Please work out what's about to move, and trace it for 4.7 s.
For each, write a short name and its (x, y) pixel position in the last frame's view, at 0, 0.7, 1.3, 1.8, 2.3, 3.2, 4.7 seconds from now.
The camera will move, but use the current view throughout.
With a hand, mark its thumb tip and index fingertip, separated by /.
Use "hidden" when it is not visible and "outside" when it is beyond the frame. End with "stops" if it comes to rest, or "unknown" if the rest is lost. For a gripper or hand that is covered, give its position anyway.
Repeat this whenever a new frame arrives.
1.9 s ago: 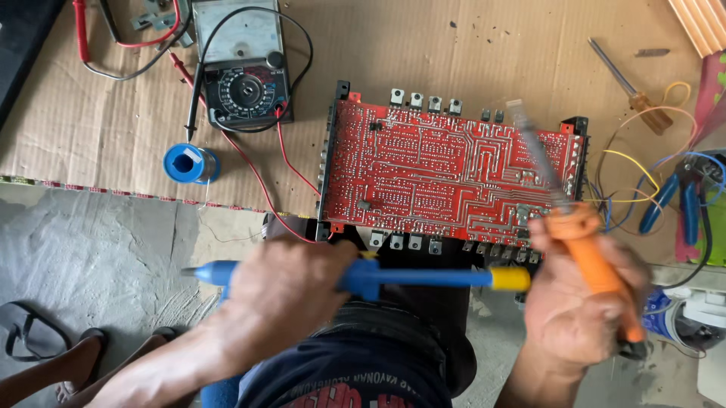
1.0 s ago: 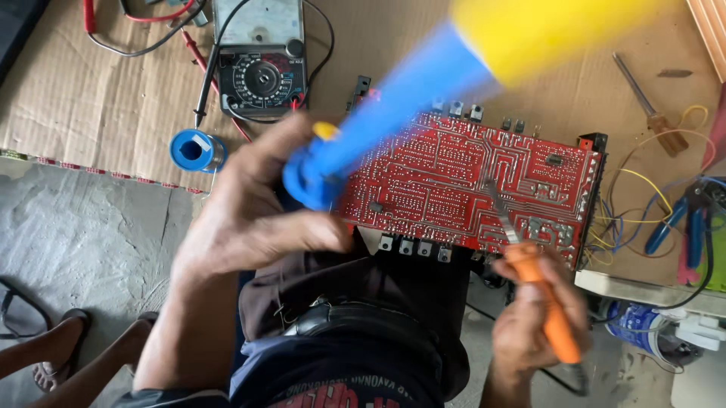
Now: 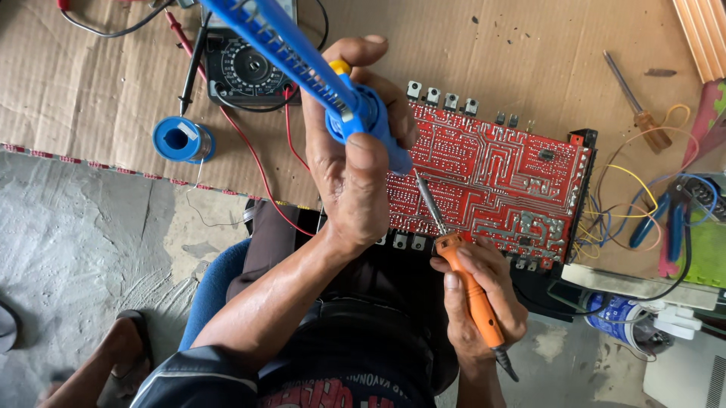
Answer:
blue desoldering pump: (354, 111) (368, 90) (369, 78) (60, 79) (56, 22) (70, 39) (70, 39)
orange-handled soldering iron: (453, 249) (461, 244) (465, 245) (531, 258) (551, 260) (595, 285) (449, 282)
strand of solder wire: (206, 222) (206, 222) (206, 222) (206, 222) (206, 222) hidden (291, 307)
left hand: (364, 146)/(369, 57) (381, 108)/(382, 44) (378, 105)/(379, 58) (4, 30)/(60, 39) (86, 63)/outside (268, 225)/(257, 219) (265, 313)/(278, 327)
right hand: (454, 273)/(463, 257) (467, 272)/(471, 250) (470, 274)/(479, 251) (536, 289)/(551, 266) (564, 293)/(572, 269) (606, 321)/(619, 295) (432, 321)/(435, 308)

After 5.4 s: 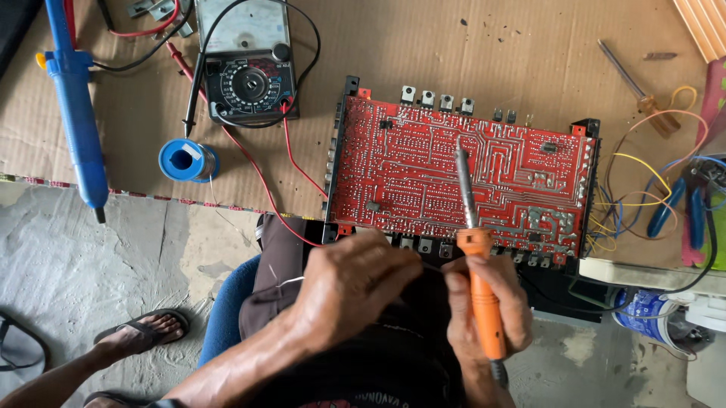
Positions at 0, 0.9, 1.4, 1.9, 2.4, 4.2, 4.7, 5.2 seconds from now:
strand of solder wire: (289, 282) (294, 242) stops
left hand: (418, 269)/(418, 263) (392, 171)/(383, 184) (395, 172)/(383, 183) (396, 171)/(386, 182) (393, 170)/(384, 180) (393, 175)/(385, 180) (393, 177)/(383, 180) (390, 173)/(380, 183)
right hand: (453, 279)/(472, 264) (477, 264)/(485, 247) (473, 263)/(484, 246) (471, 263)/(482, 247) (476, 264)/(489, 245) unknown

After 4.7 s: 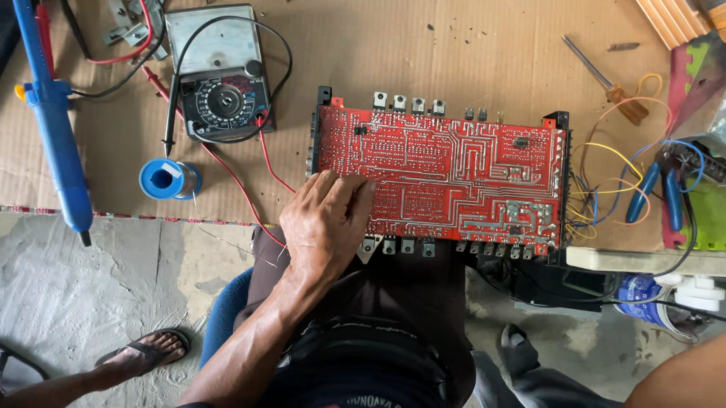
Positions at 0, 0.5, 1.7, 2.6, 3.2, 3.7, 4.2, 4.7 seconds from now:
strand of solder wire: (278, 254) (277, 256) (266, 256) (266, 256) (239, 267) (231, 270) stops
red multimeter probe: (161, 91) (161, 91) hidden hidden (147, 101) (32, 51) (378, 231) (406, 260)
black multimeter probe: (171, 117) (171, 117) (159, 86) (100, 57) (137, 86) (45, 91) (345, 275) (379, 281)
left hand: (370, 184)/(361, 187) (367, 180)/(358, 191) (166, 83)/(164, 83) (94, 50)/(99, 40) (160, 104)/(135, 106) (62, 74)/(10, 47) (364, 273)/(346, 256) (381, 307)/(366, 229)

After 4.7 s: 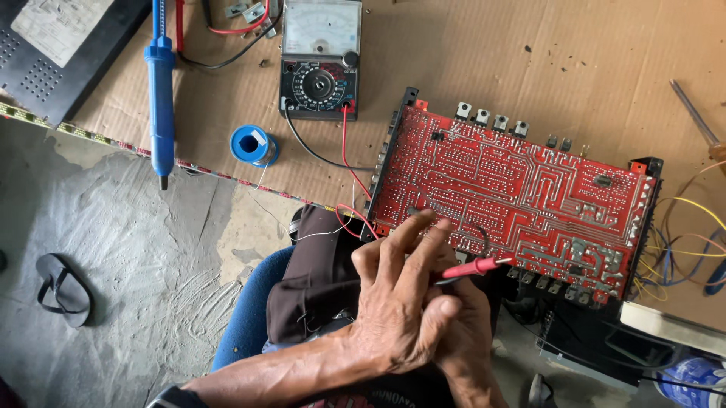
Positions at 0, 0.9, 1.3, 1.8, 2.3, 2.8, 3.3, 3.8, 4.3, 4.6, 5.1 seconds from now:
red multimeter probe: (467, 270) (574, 211) (435, 243) (406, 253) (451, 239) (478, 268) (582, 242) (538, 210) (529, 228) (524, 234) (513, 239)
black multimeter probe: (440, 282) (466, 262) (423, 332) (416, 327) (446, 316) (381, 257) (412, 228) (437, 222) (439, 224) (438, 228) (433, 240)
left hand: (451, 304)/(444, 228) (266, 274)/(291, 241) (405, 279)/(413, 251) (407, 263)/(409, 263) (427, 293)/(418, 273) (362, 229)/(384, 244) (436, 224)/(452, 206) (462, 211)/(473, 190) (461, 212)/(465, 197) (461, 218)/(464, 205) (460, 223)/(464, 212)
right hand: (424, 285)/(417, 260) (535, 245)/(514, 230) (430, 292)/(414, 309) (415, 299)/(398, 292) (444, 284)/(424, 280) (461, 297)/(443, 291) (570, 270)/(583, 241) (549, 222)/(553, 198) (517, 212)/(520, 202) (504, 213)/(514, 203) (500, 219)/(508, 211)

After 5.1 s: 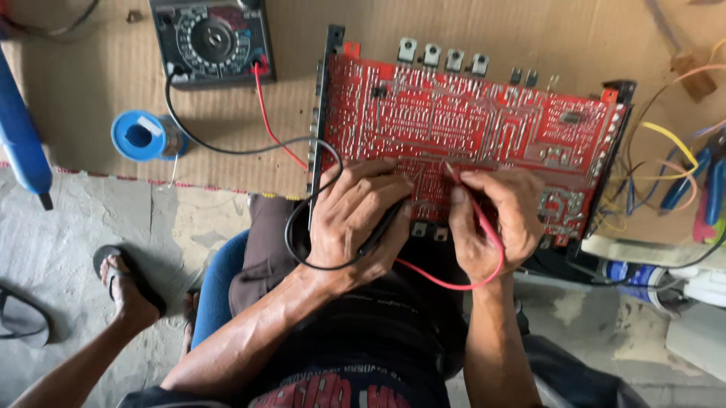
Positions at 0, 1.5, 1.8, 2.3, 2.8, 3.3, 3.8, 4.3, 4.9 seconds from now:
red multimeter probe: (473, 206) (460, 190) (459, 195) (461, 197) (461, 182) (457, 178) (461, 179) (478, 183) (486, 236)
black multimeter probe: (383, 227) (392, 215) (389, 219) (392, 218) (389, 217) (395, 210) (396, 212) stops
left hand: (412, 202)/(414, 188) (414, 192)/(418, 178) (410, 193)/(414, 179) (414, 195)/(417, 181) (412, 194)/(416, 177) (417, 185)/(423, 168) (417, 184)/(424, 166) (416, 189)/(418, 173) (414, 193)/(419, 179)
right hand: (456, 185)/(465, 175) (433, 165)/(436, 160) (433, 166)/(437, 162) (434, 168)/(439, 161) (439, 162)/(452, 150) (431, 159)/(441, 147) (434, 157)/(442, 149) (459, 165)/(467, 150) (459, 206)/(460, 197)

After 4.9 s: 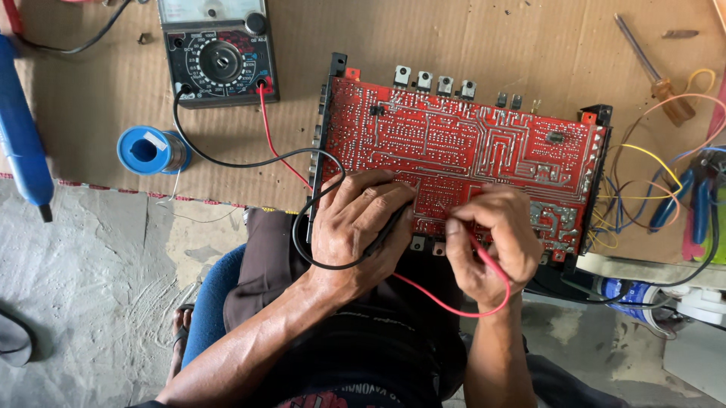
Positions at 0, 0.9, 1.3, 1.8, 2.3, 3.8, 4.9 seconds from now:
red multimeter probe: (481, 252) (461, 261) (458, 258) (459, 261) (502, 249) (506, 265) (503, 263)
black multimeter probe: (388, 229) (388, 230) (388, 229) (390, 226) (390, 226) (417, 264) (432, 271)
left hand: (411, 209)/(416, 196) (411, 208)/(415, 195) (409, 207)/(413, 196) (412, 206)/(415, 195) (415, 207)/(419, 195) (446, 246)/(454, 233) (460, 255)/(467, 241)
right hand: (454, 223)/(455, 214) (432, 228)/(436, 230) (430, 226)/(434, 228) (432, 227)/(436, 230) (485, 221)/(489, 216) (483, 229)/(484, 231) (483, 227)/(482, 228)

